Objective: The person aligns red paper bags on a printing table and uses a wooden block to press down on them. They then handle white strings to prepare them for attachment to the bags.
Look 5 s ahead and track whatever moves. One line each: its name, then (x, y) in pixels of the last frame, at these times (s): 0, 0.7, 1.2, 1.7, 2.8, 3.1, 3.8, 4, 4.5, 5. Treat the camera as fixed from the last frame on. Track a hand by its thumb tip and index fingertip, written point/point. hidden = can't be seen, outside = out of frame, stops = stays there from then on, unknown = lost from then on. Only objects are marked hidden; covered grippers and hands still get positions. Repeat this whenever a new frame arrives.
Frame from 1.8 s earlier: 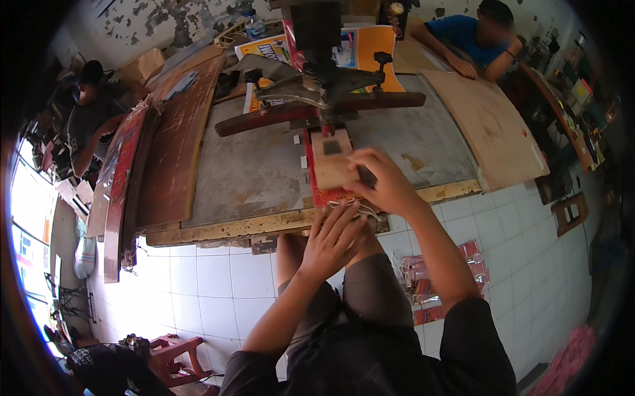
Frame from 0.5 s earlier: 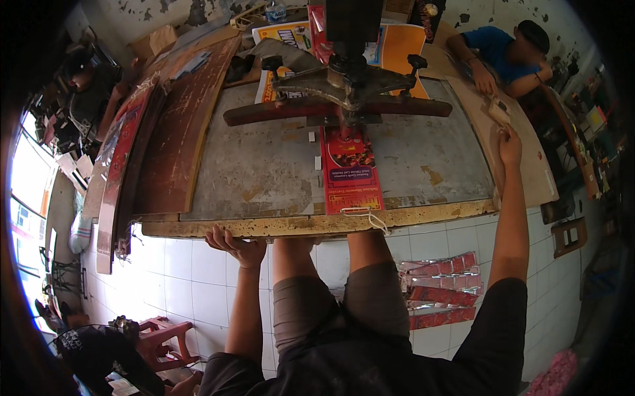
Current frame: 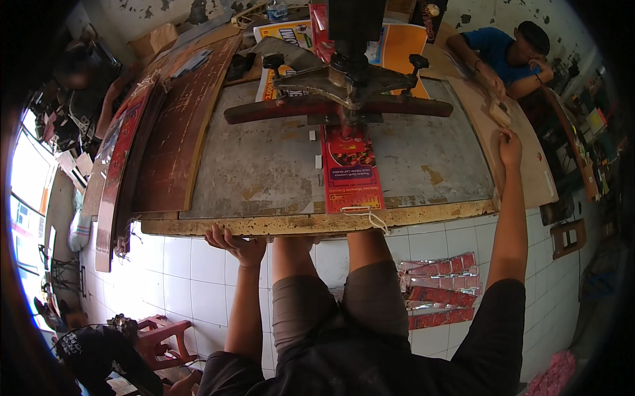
long red printed bag with white string: (348, 145) (348, 145) (348, 145) (348, 145) (340, 132) (396, 153) (480, 213) (533, 271) (494, 292) (440, 287)
right hand: (502, 133)/(503, 129) (502, 133)/(502, 130) (506, 133)/(506, 131) (389, 202)/(392, 181) (366, 215)/(367, 187) (445, 236)/(451, 213) (558, 295)/(564, 291) unknown

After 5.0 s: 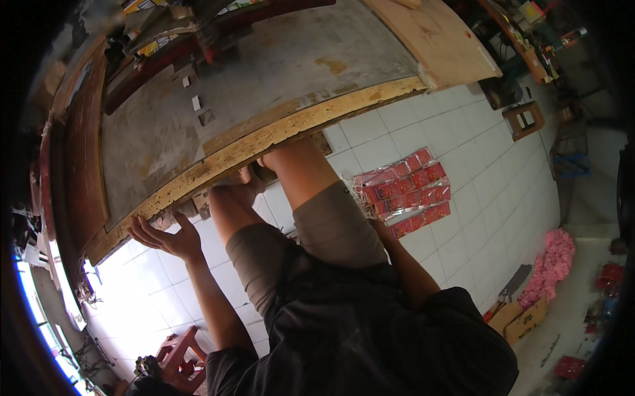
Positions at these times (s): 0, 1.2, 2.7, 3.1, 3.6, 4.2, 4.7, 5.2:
long red printed bag with white string: (402, 190) (415, 217) (415, 217) (415, 217) (415, 217) (415, 217) (415, 217) hidden
long red printed bag with white string: hidden (52, 210) hidden (79, 257) (286, 249) (338, 116) (279, 138) (284, 141)
left hand: (171, 205)/(137, 214) (82, 305)/(74, 305) unknown
right hand: (364, 223)/(362, 222) (337, 123)/(343, 96) (341, 123)/(341, 97) (316, 171)/(309, 105) (495, 156)/(489, 143) (453, 247)/(457, 241) (350, 301)/(341, 303) (360, 257)/(320, 220)

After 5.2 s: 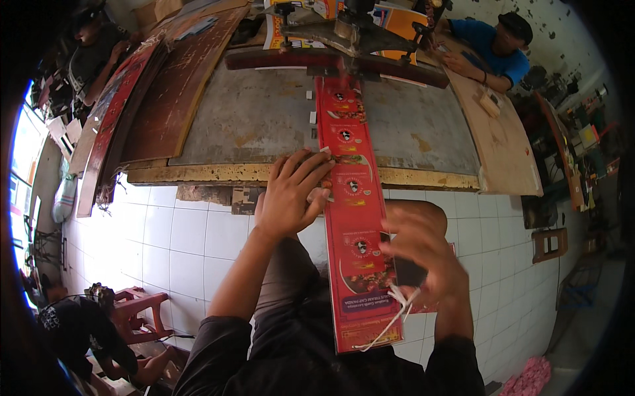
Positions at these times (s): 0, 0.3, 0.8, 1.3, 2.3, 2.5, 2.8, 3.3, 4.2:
right hand: (390, 295)/(379, 251) (413, 272)/(389, 208) (366, 166)/(371, 134) stops

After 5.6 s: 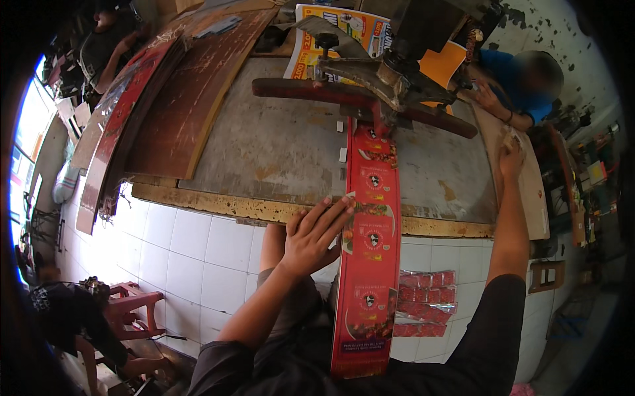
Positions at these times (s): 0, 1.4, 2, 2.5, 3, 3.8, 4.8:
small wooden block: (510, 139) (418, 234) (392, 158) (381, 154) (384, 155) (406, 176) (515, 154)
left hand: (335, 233)/(349, 208) (335, 217)/(347, 196) (339, 220)/(353, 199) (337, 222)/(352, 201) (337, 222)/(352, 201) (333, 225)/(345, 200) (263, 214)/(242, 205)
right hand: (503, 145)/(514, 137) (377, 224)/(373, 196) (370, 172)/(370, 147) (376, 170)/(377, 148) (377, 168)/(378, 148) (378, 183)/(387, 163) (510, 160)/(514, 152)

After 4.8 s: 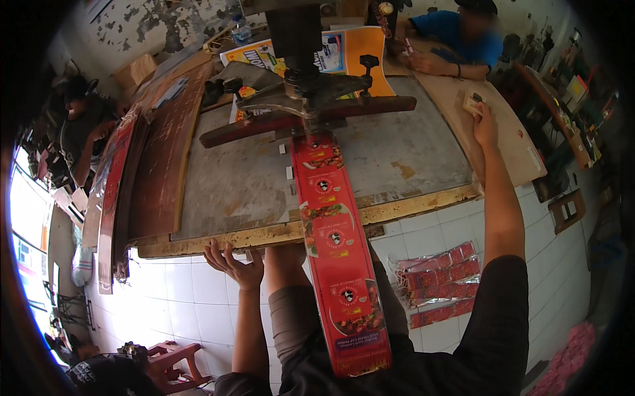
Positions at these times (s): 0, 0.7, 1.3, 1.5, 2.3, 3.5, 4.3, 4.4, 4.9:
left hand: (250, 245)/(226, 241) (249, 242)/(226, 243) (252, 241)/(226, 244) (254, 240)/(227, 244) (257, 240)/(227, 244) (250, 242)/(227, 243) (250, 242)/(226, 243) (251, 242)/(227, 243) (266, 276)/(243, 260)
right hand: (476, 113)/(478, 104) (477, 117)/(479, 104) (479, 117)/(480, 105) (480, 117)/(482, 105) (481, 117)/(483, 105) (481, 118)/(482, 106) (480, 118)/(482, 107) (481, 117)/(483, 107) (444, 179)/(446, 163)

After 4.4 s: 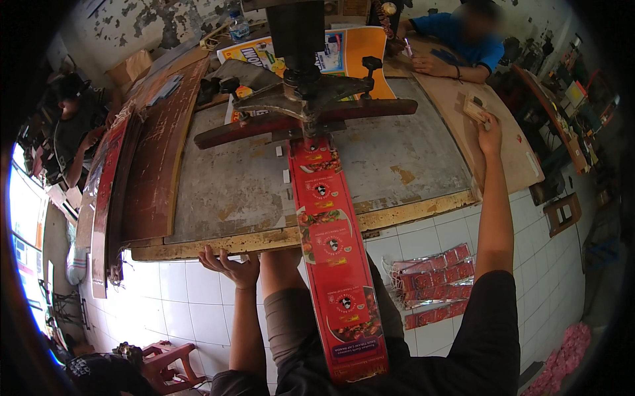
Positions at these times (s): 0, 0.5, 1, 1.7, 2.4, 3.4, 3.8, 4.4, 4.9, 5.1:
long red printed bag with white string: (333, 243) (333, 243) (330, 241) (319, 195) stops
left hand: (245, 245)/(220, 247) (261, 281)/(237, 265) (321, 313)/(306, 280) (308, 279)/(295, 250) (305, 242)/(296, 212) stops
right hand: (479, 122)/(481, 111) (441, 184)/(444, 168) (377, 296)/(374, 266) (363, 241)/(358, 221) (357, 221)/(355, 197) stops

